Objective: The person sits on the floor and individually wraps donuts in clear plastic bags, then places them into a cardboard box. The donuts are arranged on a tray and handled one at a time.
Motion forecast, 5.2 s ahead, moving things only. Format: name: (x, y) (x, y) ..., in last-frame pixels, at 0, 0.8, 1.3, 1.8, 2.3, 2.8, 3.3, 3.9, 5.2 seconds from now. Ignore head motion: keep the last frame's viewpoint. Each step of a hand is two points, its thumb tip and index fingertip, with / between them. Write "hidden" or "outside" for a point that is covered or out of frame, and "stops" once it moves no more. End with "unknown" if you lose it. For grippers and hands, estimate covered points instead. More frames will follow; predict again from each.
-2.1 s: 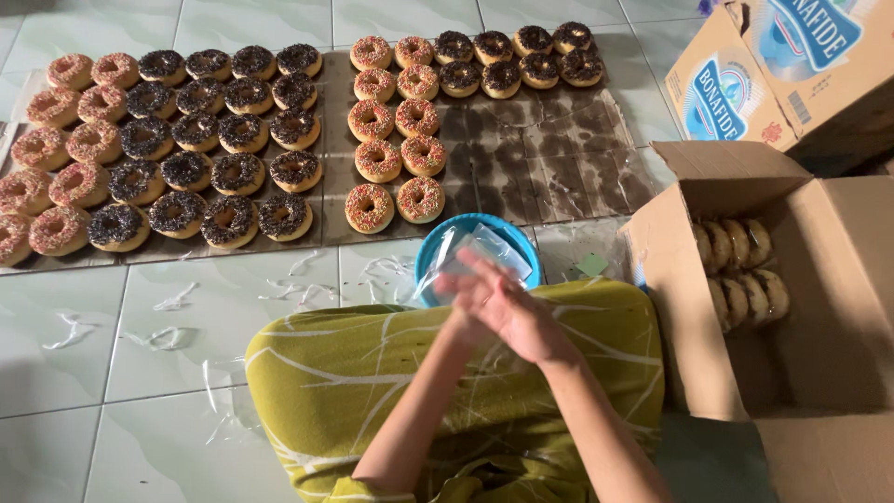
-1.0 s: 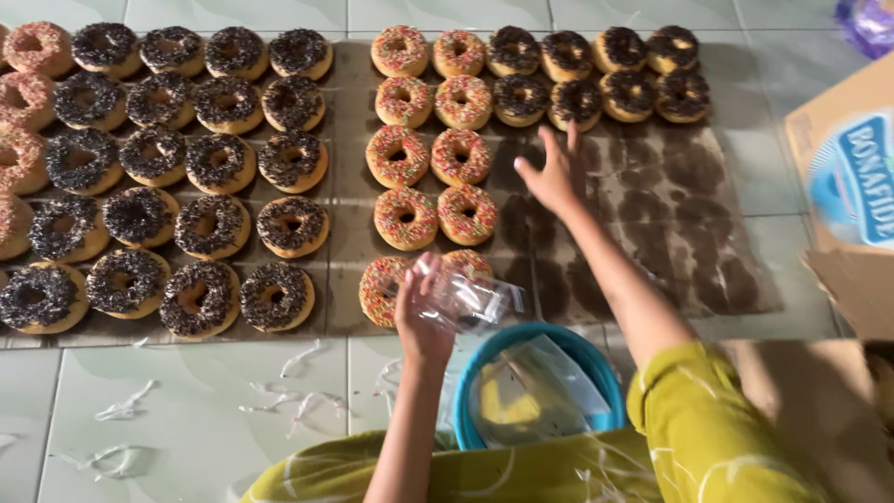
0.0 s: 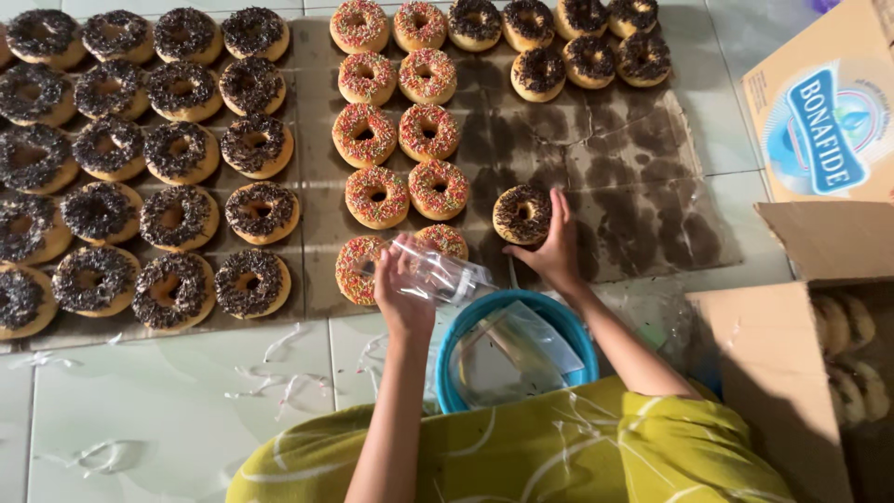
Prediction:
chocolate-topped donut: (522, 215) (547, 354) (532, 398) (491, 367) (571, 397) (519, 407) (483, 398) (560, 449) (592, 487)
clear plastic bag: (436, 274) (456, 343) (547, 446) (528, 404) (597, 451) (535, 462) (492, 434) (567, 461) outside
left hand: (381, 255)/(403, 236) (400, 338)/(414, 299) (493, 395)/(490, 347) (512, 403)/(512, 373) (499, 404)/(517, 370) (445, 432)/(528, 382) (420, 414)/(487, 364) (509, 398)/(509, 373) (535, 451)/(532, 451)
right hand: (507, 249)/(557, 191) (576, 410)/(591, 317) (540, 489)/(623, 417) (589, 464)/(620, 411) (590, 472)/(590, 467) outside outside (602, 470)/(608, 471) (652, 461)/(642, 442)

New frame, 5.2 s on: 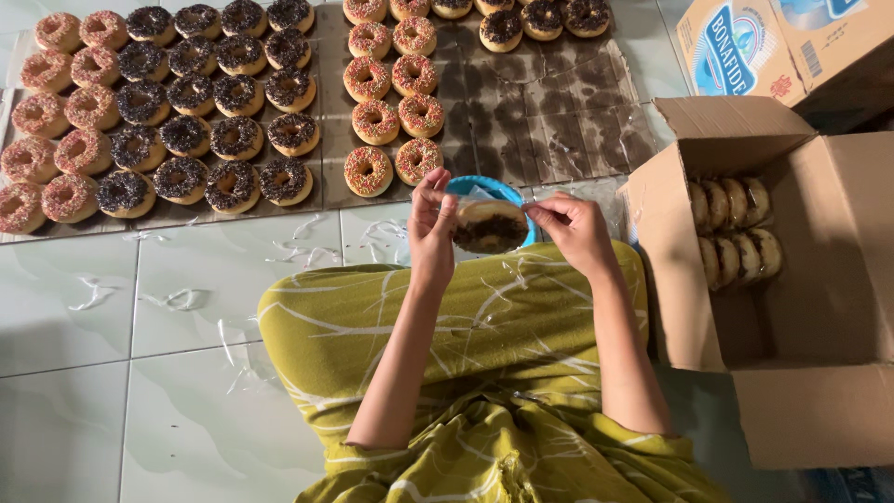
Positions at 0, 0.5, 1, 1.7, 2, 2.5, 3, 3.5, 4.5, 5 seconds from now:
chocolate-topped donut: (489, 228) (511, 233) (504, 210) (791, 316) (773, 313) (763, 312) stops
clear plastic bag: (489, 222) (511, 228) (506, 206) (790, 316) (772, 313) (765, 315) stops
clear plastic bag: hidden hidden hidden hidden hidden hidden (491, 204) (484, 201) (481, 245) (469, 258)
left hand: (449, 200)/(448, 204) (459, 202)/(486, 199) (457, 200)/(470, 192) (463, 240)/(468, 240) (456, 242)/(460, 242) (453, 235)/(458, 235) (419, 236)/(417, 233) (418, 237)/(419, 236) (476, 222)/(460, 227) (474, 232)/(485, 243)
right hand: (531, 211)/(528, 206) (551, 185)/(548, 190) (507, 226)/(506, 205) (798, 311)/(807, 309) (807, 312)/(804, 313) (661, 202)/(665, 199) (480, 225)/(497, 205) (491, 209)/(492, 207) (486, 239)/(477, 233) (505, 234)/(468, 253)

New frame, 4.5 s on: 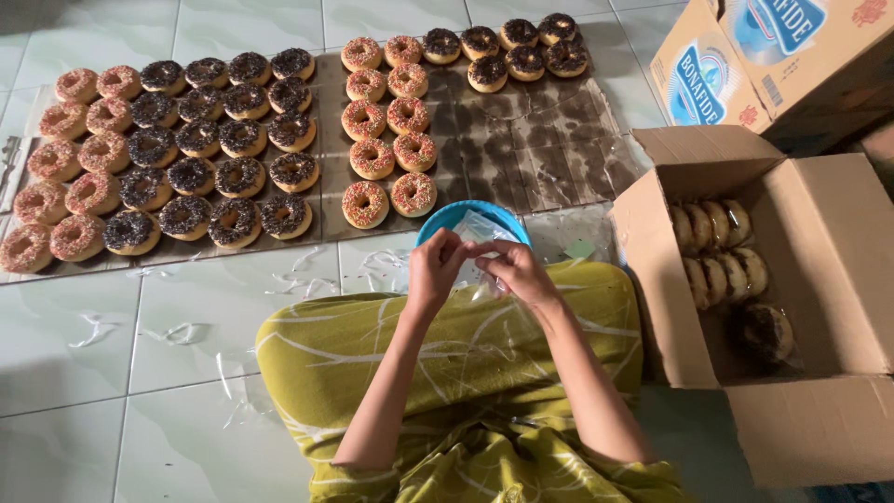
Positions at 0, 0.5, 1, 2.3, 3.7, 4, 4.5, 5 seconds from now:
chocolate-topped donut: (441, 46) (441, 46) (441, 46) (441, 46) (487, 165) (488, 169) (465, 203) (460, 231)
clear plastic bag: (478, 270) (467, 282) (425, 262) (384, 178) (383, 177) (392, 191) (397, 194) (447, 231)
left hand: (472, 247)/(457, 252) (471, 257)/(482, 268) (449, 250)/(475, 246) (341, 163)/(351, 160) (342, 160)/(357, 154) (351, 172)/(368, 169) (347, 194)/(365, 196) (416, 228)/(401, 205)
right hand: (483, 264)/(474, 258) (501, 257)/(466, 277) (482, 248)/(426, 239) (443, 163)/(446, 148) (463, 171)/(499, 128) (476, 158)/(509, 135) (474, 195)/(482, 180) (444, 264)/(488, 202)

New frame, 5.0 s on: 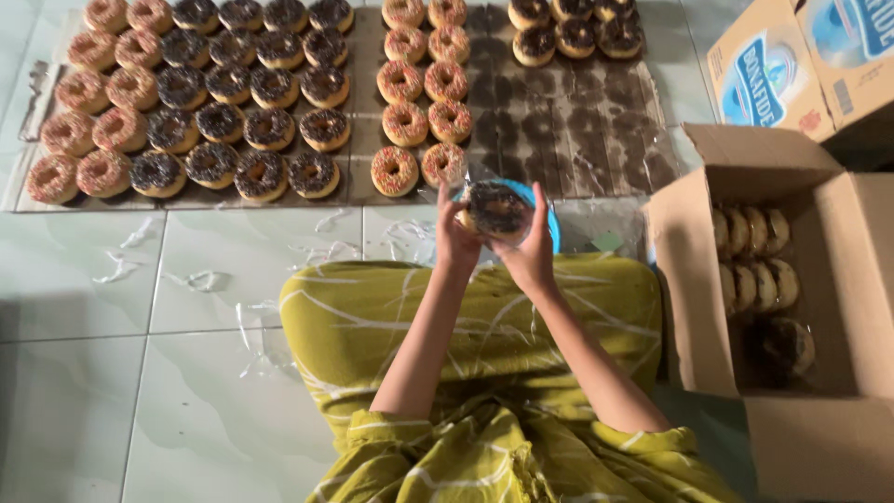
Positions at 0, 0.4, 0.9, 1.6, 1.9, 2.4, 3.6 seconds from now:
chocolate-topped donut: (494, 210) (498, 215) (473, 204) (476, 206) (482, 202) (469, 214) (515, 254)
clear plastic bag: (489, 210) (502, 219) (491, 213) (479, 215) (484, 209) (471, 220) (516, 241)
left hand: (459, 203)/(444, 179) (487, 218)/(488, 196) (476, 216)/(473, 198) (435, 198)/(481, 194) (440, 190)/(490, 196) (434, 198)/(468, 197) (485, 214)/(491, 216)
right hand: (483, 241)/(534, 185) (499, 250)/(549, 202) (547, 232)/(531, 230) (489, 259)/(486, 253) (485, 266)/(484, 252) (482, 304)/(488, 305) (550, 219)/(560, 221)

